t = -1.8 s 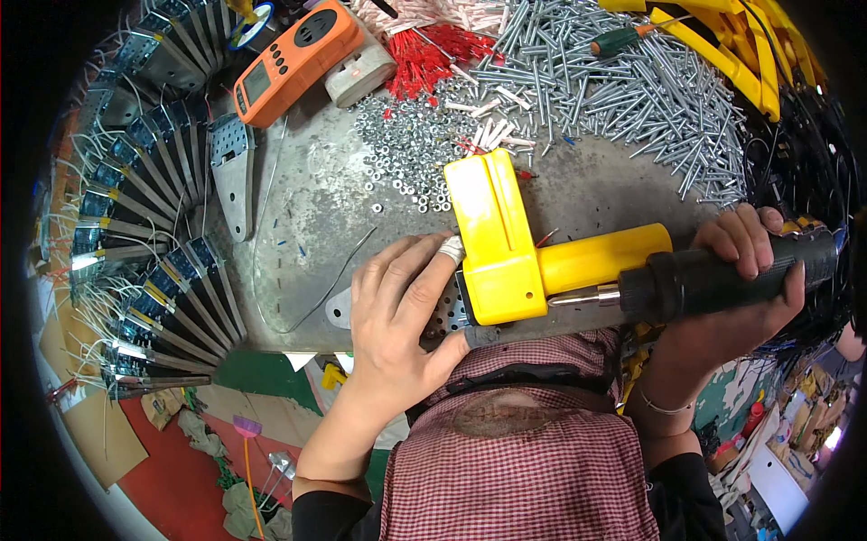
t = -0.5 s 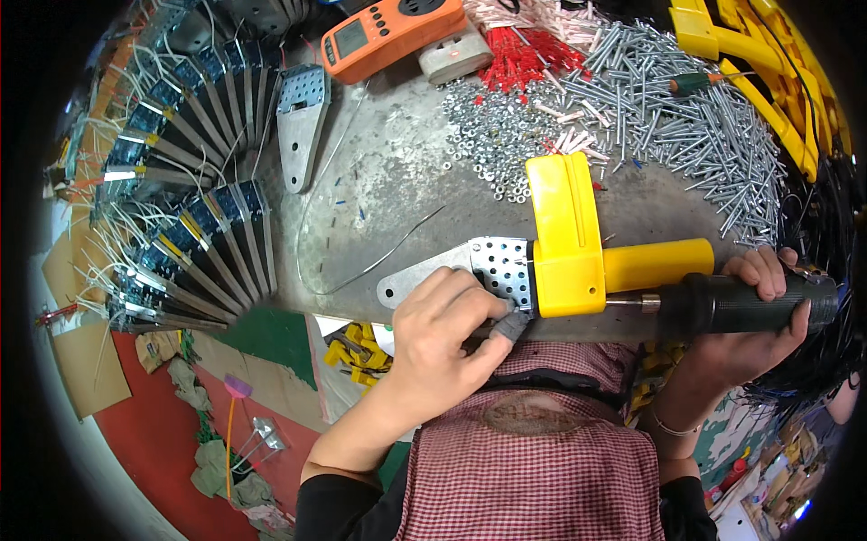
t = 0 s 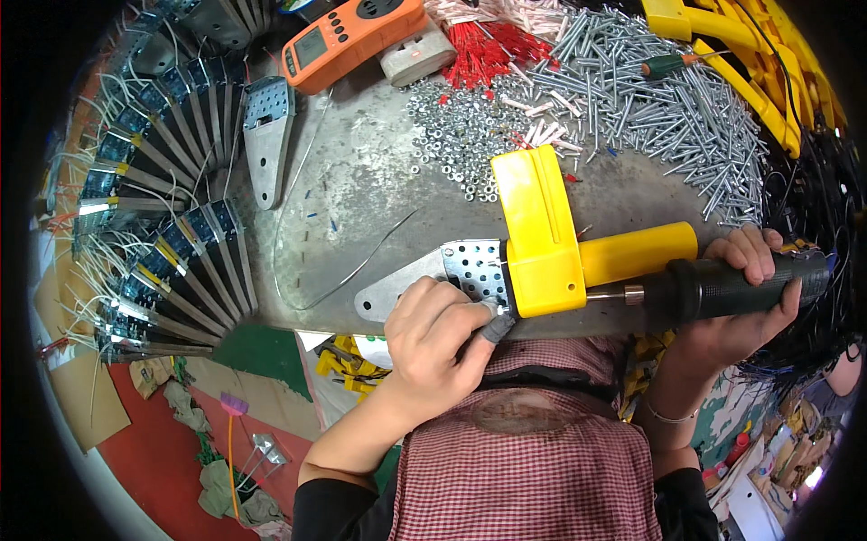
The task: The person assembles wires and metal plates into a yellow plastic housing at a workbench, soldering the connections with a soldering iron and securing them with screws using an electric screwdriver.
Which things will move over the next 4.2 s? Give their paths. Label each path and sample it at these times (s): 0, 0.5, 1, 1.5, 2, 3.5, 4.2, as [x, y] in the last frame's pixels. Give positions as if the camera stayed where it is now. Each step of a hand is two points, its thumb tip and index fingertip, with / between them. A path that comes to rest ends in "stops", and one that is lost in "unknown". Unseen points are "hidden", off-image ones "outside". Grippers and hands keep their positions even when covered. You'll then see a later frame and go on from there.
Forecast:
yellow plastic housing with metal plate: [545, 273] [545, 275] [539, 279] [512, 269] [561, 281] [509, 250] [509, 250]
dark green electric screwdriver: [732, 285] [727, 289] [746, 297] [806, 210] [795, 207] stops
black power cord: hidden hidden hidden hidden hidden [729, 178] [756, 168]
left hand: [489, 331]/[484, 316] [486, 324]/[486, 309] [485, 323]/[484, 311] [474, 326]/[458, 255] [415, 281]/[420, 204] [536, 350]/[565, 330] [519, 109]/[545, 78]
right hand: [796, 288]/[779, 241] [796, 291]/[779, 248] [801, 303]/[781, 267] [773, 240]/[808, 246] [624, 242]/[632, 244] [758, 240]/[800, 181] [630, 300]/[626, 293]

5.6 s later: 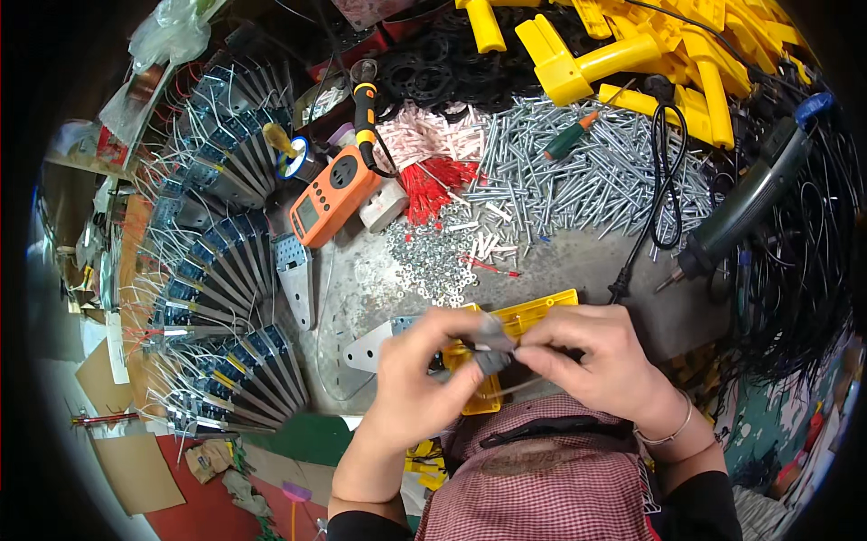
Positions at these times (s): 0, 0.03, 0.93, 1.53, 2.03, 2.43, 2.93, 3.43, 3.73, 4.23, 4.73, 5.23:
black power cord: [661, 196] [662, 196] [668, 189] [665, 192] [669, 187] [673, 189] [665, 192] [662, 195] [661, 192] [663, 188] [636, 184] [615, 190]
red indicator light with leads: [492, 266] [492, 266] [492, 266] [492, 266] [492, 266] [492, 266] [492, 266] [492, 266] [492, 266] [494, 286] [497, 311] [514, 321]
small white insulating sleeve: [497, 350] [497, 350] [600, 306] [578, 312] [579, 311] [587, 307] hidden hidden hidden hidden hidden hidden
small white insulating sleeve: hidden hidden [496, 250] [484, 304] [490, 313] [500, 320] [512, 329] hidden hidden hidden hidden hidden
left hand: [481, 348]/[468, 311] [484, 359]/[482, 324] [475, 260]/[482, 210] [491, 320]/[471, 248] [498, 338]/[476, 254] [508, 338]/[475, 263] [519, 340]/[479, 284] [497, 395]/[522, 365] [475, 339]/[516, 284] [500, 264]/[523, 228] [448, 347]/[425, 316] [460, 355]/[443, 322]
right hand: [524, 353]/[537, 339] [521, 364]/[534, 343] [553, 312]/[554, 317] [535, 334]/[529, 335] [542, 337]/[532, 337] [543, 327]/[544, 336] [559, 337]/[563, 315] [544, 378]/[544, 359] [612, 324]/[594, 321] [568, 321]/[547, 333] [493, 328]/[488, 304] [498, 334]/[489, 317]

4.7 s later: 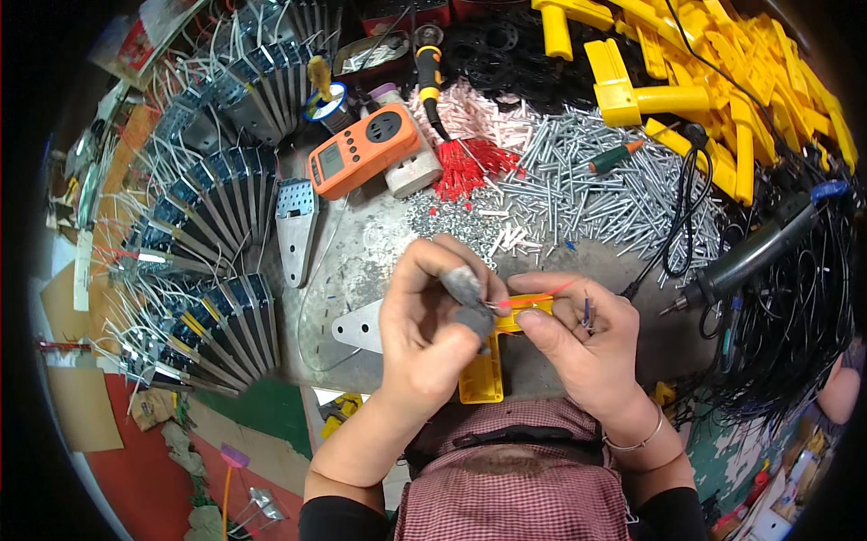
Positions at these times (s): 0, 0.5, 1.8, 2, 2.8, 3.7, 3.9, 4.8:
black power cord: [685, 210] [681, 207] [667, 219] [667, 217] [671, 212] [661, 210] stops
red indicator light with leads: [526, 300] [536, 314] [493, 350] [497, 339] [469, 326] stops
left hand: [480, 327]/[469, 287] [480, 339]/[474, 300] [457, 337]/[471, 259] [469, 344]/[492, 262] [471, 339]/[472, 261] [472, 341]/[457, 257] [470, 340]/[469, 258] [475, 345]/[480, 278]
right hand: [522, 317]/[520, 291] [522, 323]/[518, 305] [522, 364]/[525, 349] [523, 353]/[517, 332] [522, 326]/[526, 326] [502, 334]/[503, 324] [506, 335]/[508, 330] [513, 347]/[513, 333]

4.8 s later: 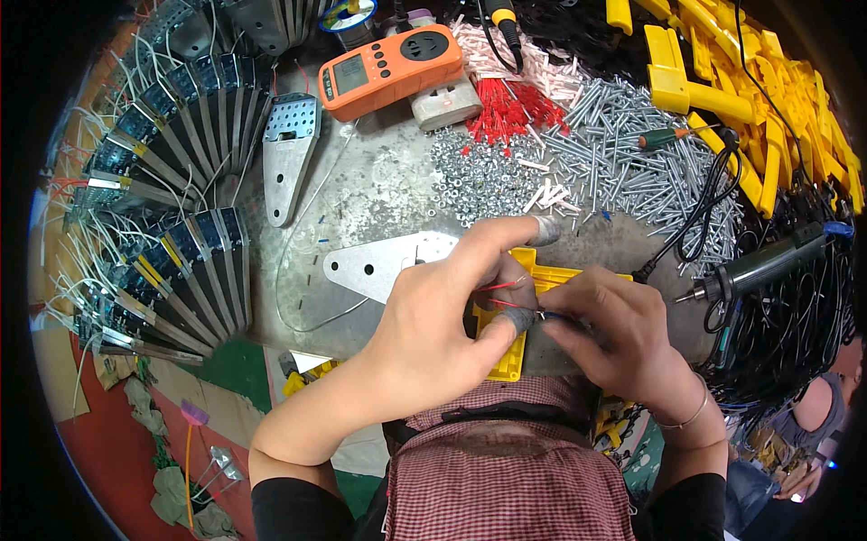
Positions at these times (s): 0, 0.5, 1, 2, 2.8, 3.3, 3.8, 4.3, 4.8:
red indicator light with leads: [501, 293] [496, 305] [506, 301] [526, 295] [540, 276] [547, 291] [514, 290] [525, 288] [524, 289]
left hand: [506, 315]/[530, 237] [503, 324]/[522, 252] [499, 323]/[531, 282] [477, 277]/[525, 209] [493, 290]/[533, 187] [506, 292]/[552, 194] [508, 299]/[536, 195] [512, 305]/[534, 187] [517, 303]/[554, 195]
right hand: [548, 320]/[552, 305] [542, 331]/[544, 308] [534, 333]/[529, 327] [547, 308]/[570, 294] [572, 282]/[573, 269] [573, 302]/[572, 301] [544, 358]/[560, 326] [551, 308]/[553, 287] [566, 295]/[557, 290]

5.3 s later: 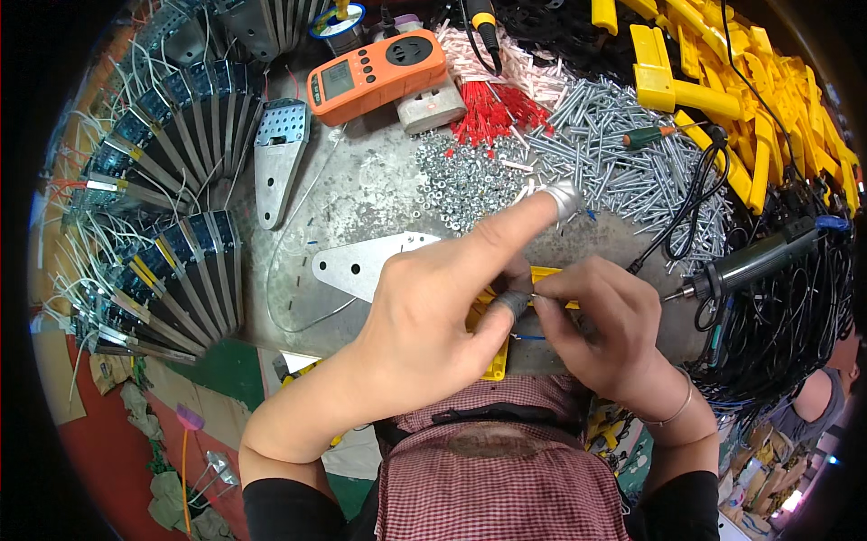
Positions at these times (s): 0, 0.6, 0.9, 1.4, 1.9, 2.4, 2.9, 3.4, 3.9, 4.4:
black and orange soldering iron: [481, 15] [481, 15] [481, 15] [481, 15] [481, 15] outside [809, 241] [742, 254] [734, 250] [744, 254]
thin silver solder wire: [271, 319] [271, 319] [271, 319] [271, 319] [306, 325] [275, 306] [335, 254] [289, 341] [301, 340] [287, 346]
left hand: [494, 304]/[540, 199] [490, 306]/[556, 205] [494, 313]/[529, 195] [326, 312]/[339, 264] [261, 351]/[287, 312] [369, 280]/[380, 230] [337, 291]/[349, 239] [482, 331]/[533, 291] [478, 318]/[549, 270] [436, 328]/[508, 274]
right hand: [538, 307]/[546, 288] [538, 296]/[535, 302] [538, 316]/[547, 296] [594, 281]/[592, 278] [522, 44]/outside outside [817, 219]/[791, 191] [752, 234]/[717, 233] [738, 232]/[711, 229] [749, 237]/[723, 233]

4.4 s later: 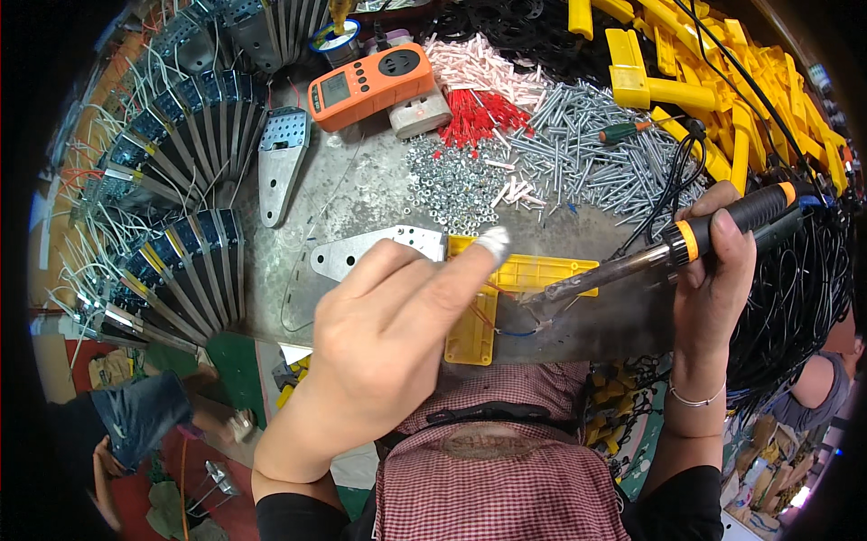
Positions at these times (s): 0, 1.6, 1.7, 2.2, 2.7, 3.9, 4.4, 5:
black and orange soldering iron: [718, 227] [699, 265] [702, 260] [723, 218] [692, 166] [714, 191] [642, 66] [487, 24]
left hand: [424, 306]/[486, 248] [403, 307]/[433, 250] [356, 272]/[368, 219] [517, 343]/[515, 322] [522, 307]/[514, 293] [521, 325]/[522, 302] [493, 306]/[507, 287] [516, 326]/[523, 303]
right hand: [721, 210]/[697, 212] [700, 250]/[678, 241] [704, 246]/[681, 238] [719, 199]/[711, 189] [698, 150]/[692, 137] [711, 161]/[699, 146] [602, 66]/[610, 42] [534, 42]/outside

